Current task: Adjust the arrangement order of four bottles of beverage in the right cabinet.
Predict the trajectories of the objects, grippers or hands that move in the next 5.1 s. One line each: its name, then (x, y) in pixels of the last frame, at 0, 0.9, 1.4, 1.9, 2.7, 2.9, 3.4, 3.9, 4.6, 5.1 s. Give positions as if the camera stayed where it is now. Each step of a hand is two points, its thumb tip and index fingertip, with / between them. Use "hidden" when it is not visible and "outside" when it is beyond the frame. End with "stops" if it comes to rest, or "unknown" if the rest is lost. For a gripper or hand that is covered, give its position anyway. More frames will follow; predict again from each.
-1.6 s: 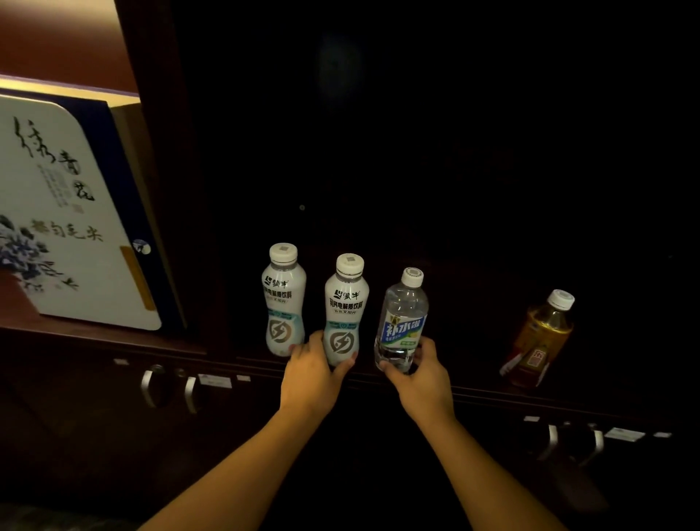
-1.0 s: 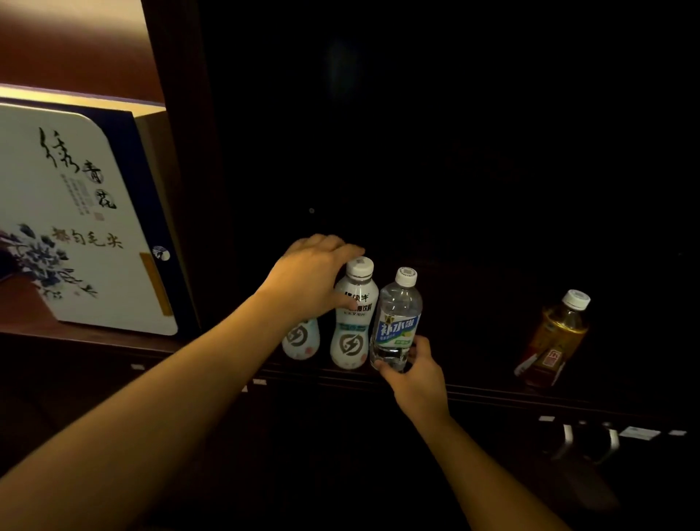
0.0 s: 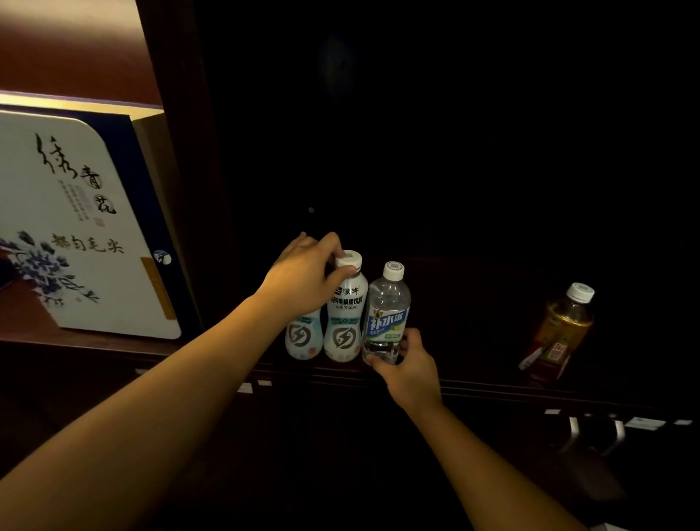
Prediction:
amber tea bottle: (559, 334) (559, 334) (556, 331) (513, 327) (441, 320) (438, 321) (439, 323) (425, 322) stops
left hand: (352, 269)/(335, 257) (424, 302)/(416, 289) (451, 436)/(437, 365) (442, 435)/(434, 365) (436, 378)/(431, 352) (433, 285)/(436, 260) (452, 276)/(453, 269) (437, 271)/(438, 264) (368, 266)/(358, 230) (361, 276)/(353, 258)
right hand: (365, 358)/(389, 335) (460, 370)/(466, 357) (530, 366)/(557, 344) (493, 366)/(513, 342) (425, 363)/(445, 334) (421, 362)/(444, 334) (418, 363)/(437, 335) (407, 361)/(426, 333) (411, 360)/(432, 325) (413, 359)/(430, 327)

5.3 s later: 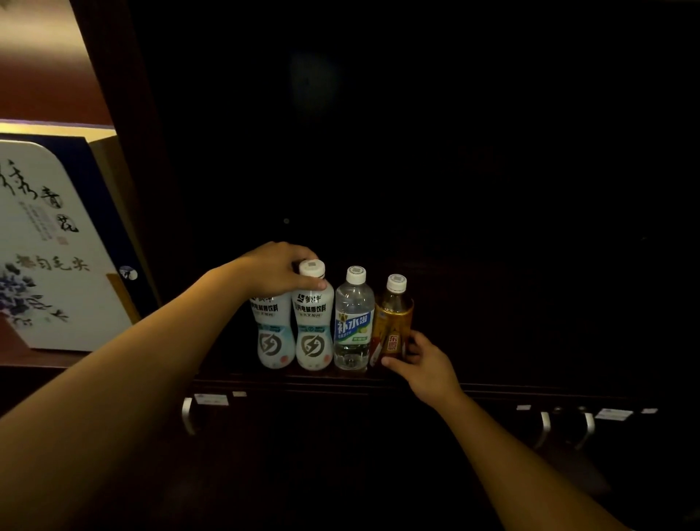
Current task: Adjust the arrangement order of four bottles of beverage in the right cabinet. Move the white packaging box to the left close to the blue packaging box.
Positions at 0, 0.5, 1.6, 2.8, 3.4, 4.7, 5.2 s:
amber tea bottle: (392, 322) (387, 336) (387, 336) (387, 336) (387, 336) hidden hidden
white floral packaging box: (60, 243) (60, 243) (31, 244) (50, 238) (38, 237) outside outside
left hand: (325, 284)/(319, 265) (295, 284)/(284, 256) (18, 354)/outside (48, 346)/(26, 311) (22, 349)/(21, 311) outside outside
right hand: (382, 362)/(400, 331) (395, 340)/(411, 318) (131, 344)/(175, 310) (166, 344)/(180, 341) (160, 343)/(171, 345) (72, 338)/(91, 334) (2, 324)/(59, 298)

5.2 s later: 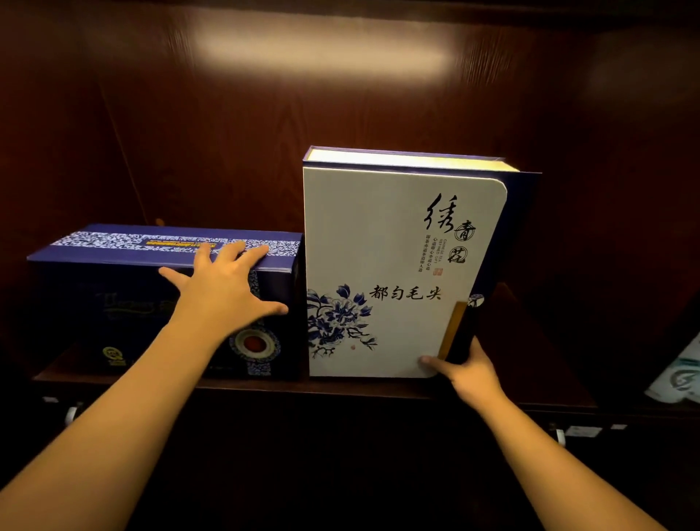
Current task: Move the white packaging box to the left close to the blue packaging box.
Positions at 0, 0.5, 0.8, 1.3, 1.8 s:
blue packaging box: (177, 303) (181, 296) (182, 296) (182, 295) (189, 295)
left hand: (292, 307)/(263, 244) (294, 299)/(270, 241) (296, 298)/(270, 241) (298, 294)/(271, 239) (304, 295)/(280, 240)

